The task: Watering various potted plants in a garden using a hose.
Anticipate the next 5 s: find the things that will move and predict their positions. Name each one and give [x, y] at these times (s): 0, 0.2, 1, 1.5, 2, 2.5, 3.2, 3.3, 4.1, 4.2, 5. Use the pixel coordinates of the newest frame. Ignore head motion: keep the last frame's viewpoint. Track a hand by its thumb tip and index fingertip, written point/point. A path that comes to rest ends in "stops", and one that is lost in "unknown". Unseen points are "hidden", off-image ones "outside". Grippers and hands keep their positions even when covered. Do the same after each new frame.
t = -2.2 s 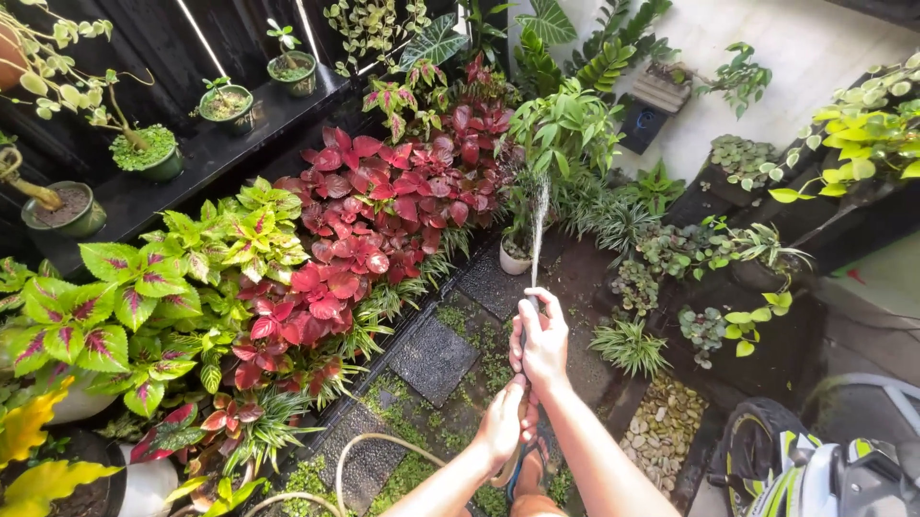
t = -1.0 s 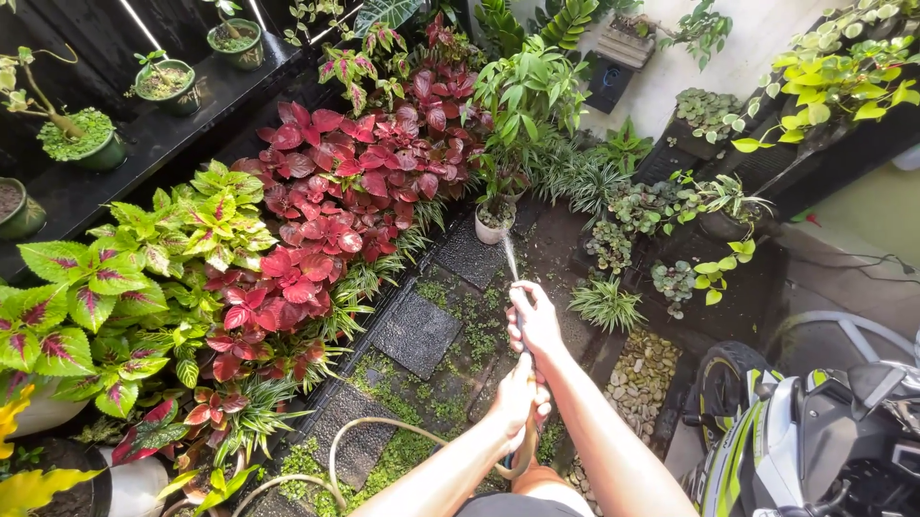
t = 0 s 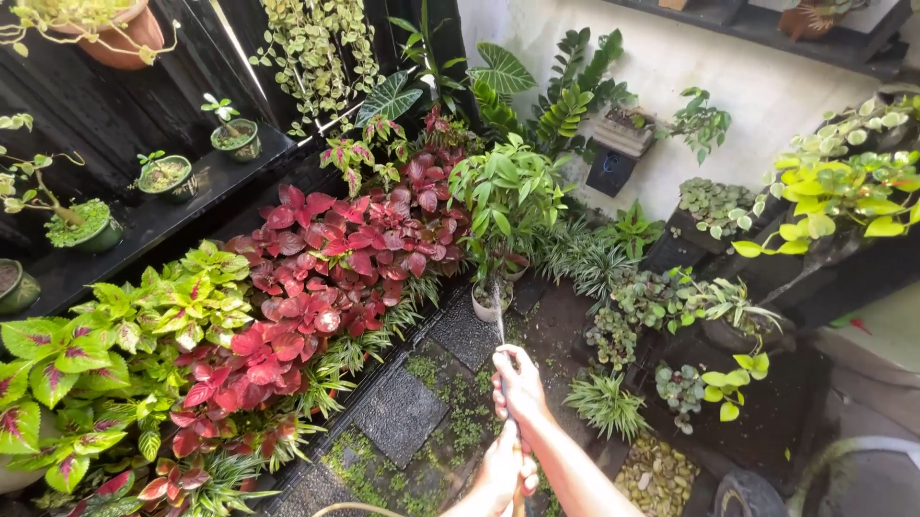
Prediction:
garden hose with spray nozzle: [515, 428] [527, 418] [546, 410] [552, 404] [552, 404] [548, 399] [536, 405] [531, 399] [537, 353] [552, 339] [658, 252]
left hand: [508, 418]/[524, 449] [520, 414]/[538, 440] [539, 405]/[557, 430] [547, 400]/[563, 425] [545, 403]/[567, 427] [542, 400]/[561, 427] [533, 406]/[549, 430] [528, 401]/[544, 424] [533, 356]/[542, 380] [549, 342]/[557, 362] [651, 257]/[663, 275]
right hand: [496, 356]/[493, 353] [509, 348]/[505, 345] [533, 339]/[527, 335] [535, 335]/[529, 333] [534, 337]/[527, 333] [530, 333]/[524, 330] [518, 338]/[516, 336] [510, 334]/[507, 331] [534, 288]/[533, 282] [548, 274]/[549, 268] [656, 196]/[653, 186]

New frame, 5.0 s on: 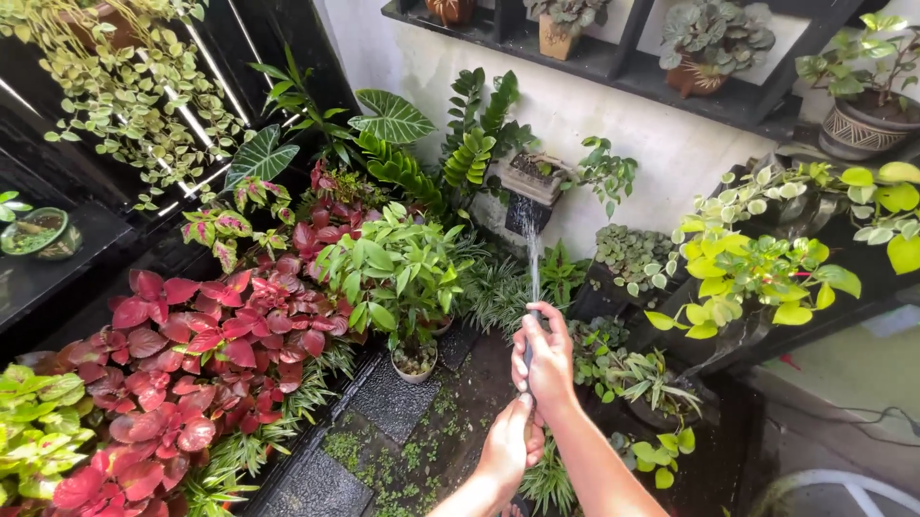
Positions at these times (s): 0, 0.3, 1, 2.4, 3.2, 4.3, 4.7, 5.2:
garden hose with spray nozzle: [532, 393] [517, 426] [540, 358] [518, 303] [480, 297] [474, 302] stops
left hand: [527, 396]/[541, 422] [510, 425]/[523, 448] [536, 365]/[548, 381] [515, 310]/[522, 333] [477, 302]/[484, 326] stops
right hand: [525, 321]/[522, 306] [515, 344]/[515, 333] [540, 287]/[539, 279] [523, 241]/[523, 235] [490, 239]/[492, 234] stops

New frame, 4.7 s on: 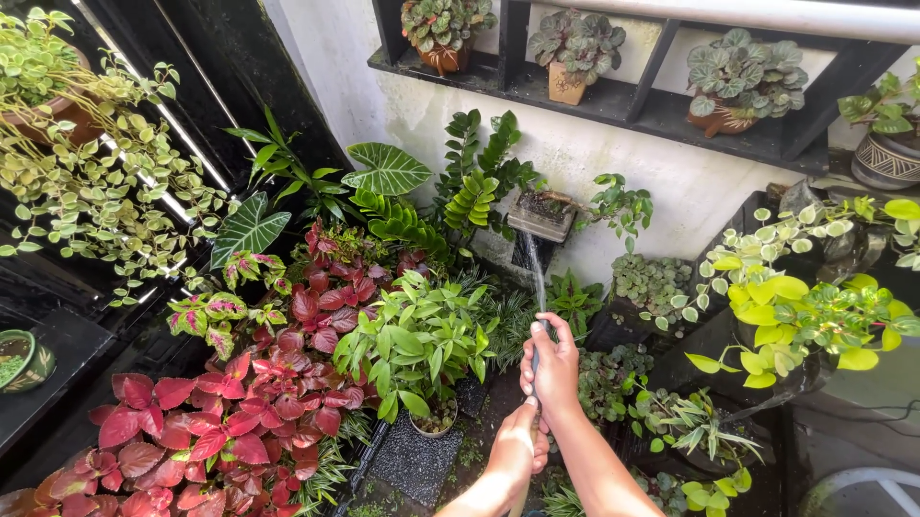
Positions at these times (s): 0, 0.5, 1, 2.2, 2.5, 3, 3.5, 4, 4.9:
garden hose with spray nozzle: [536, 396] [535, 398] [507, 395] [469, 386] [455, 394] [458, 407] [466, 411] [466, 409] [529, 405]
left hand: [532, 399]/[546, 427] [530, 398]/[544, 428] [507, 399]/[530, 421] [473, 395]/[494, 427] [457, 403]/[484, 425] [451, 407]/[471, 425] [462, 411]/[478, 425] [458, 409]/[474, 425] [519, 406]/[544, 427]
right hand: [533, 327]/[533, 316] [538, 328]/[537, 318] [477, 329]/[473, 321] [438, 332]/[435, 320] [414, 343]/[411, 337] [413, 342]/[407, 331] [419, 346]/[412, 335] [426, 342]/[420, 333] [498, 335]/[489, 328]

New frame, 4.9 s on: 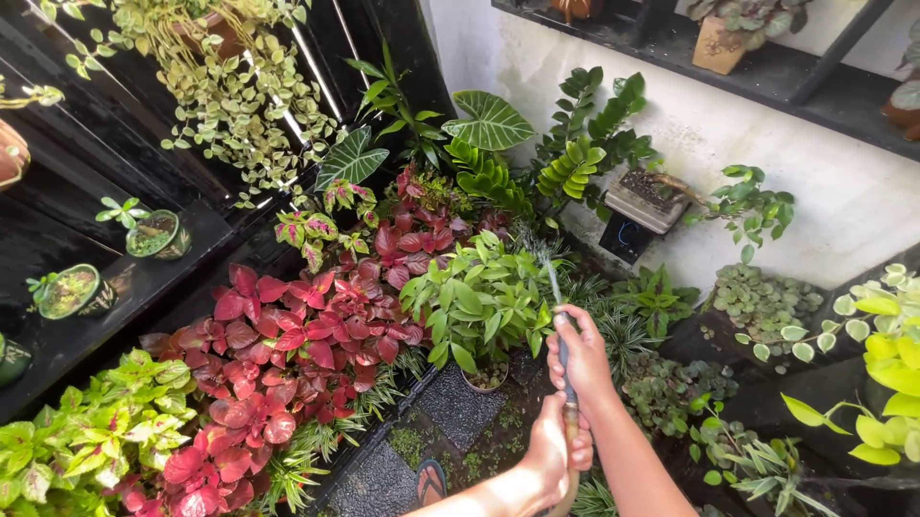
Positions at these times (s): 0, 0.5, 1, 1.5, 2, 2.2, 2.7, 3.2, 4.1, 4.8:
garden hose with spray nozzle: [571, 398] [652, 419] [662, 411] [659, 416] [669, 420] [672, 424] [680, 429] [680, 431] [673, 437] [658, 431]
left hand: [560, 394]/[581, 423] [637, 421]/[662, 450] [647, 414]/[677, 441] [647, 418]/[679, 443] [653, 422]/[683, 448] [655, 425]/[683, 451] [665, 431]/[690, 459] [663, 432]/[689, 461] [660, 437]/[689, 469] [638, 429]/[663, 461]
right hand: [556, 319]/[549, 310] [639, 342]/[632, 334] [646, 337]/[638, 327] [630, 342]/[621, 336] [647, 343]/[636, 333] [652, 346]/[642, 335] [666, 352]/[657, 341] [666, 353]/[657, 342] [656, 359]/[648, 350] [653, 357]/[645, 345]

